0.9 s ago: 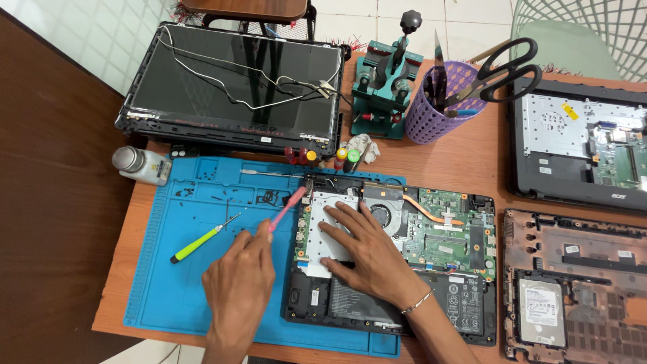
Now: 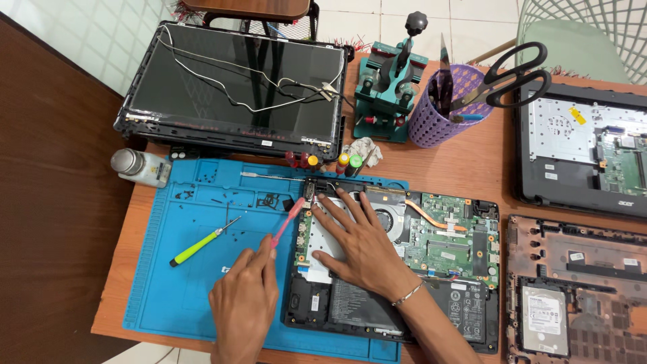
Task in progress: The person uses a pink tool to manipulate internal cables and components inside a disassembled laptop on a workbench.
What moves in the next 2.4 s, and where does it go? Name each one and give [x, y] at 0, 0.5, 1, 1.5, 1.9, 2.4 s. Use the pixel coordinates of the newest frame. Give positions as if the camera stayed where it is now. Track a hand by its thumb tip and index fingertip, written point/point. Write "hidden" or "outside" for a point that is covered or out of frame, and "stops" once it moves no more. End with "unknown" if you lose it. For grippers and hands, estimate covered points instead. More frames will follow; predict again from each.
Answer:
pink toothbrush: [285, 224] [286, 225] [286, 228] [286, 230] [289, 214] [290, 209]
left hand: [271, 253]/[269, 236] [276, 256]/[273, 240] [276, 258]/[274, 243] [276, 261]/[274, 244] [280, 243]/[276, 226] [282, 237]/[278, 222]

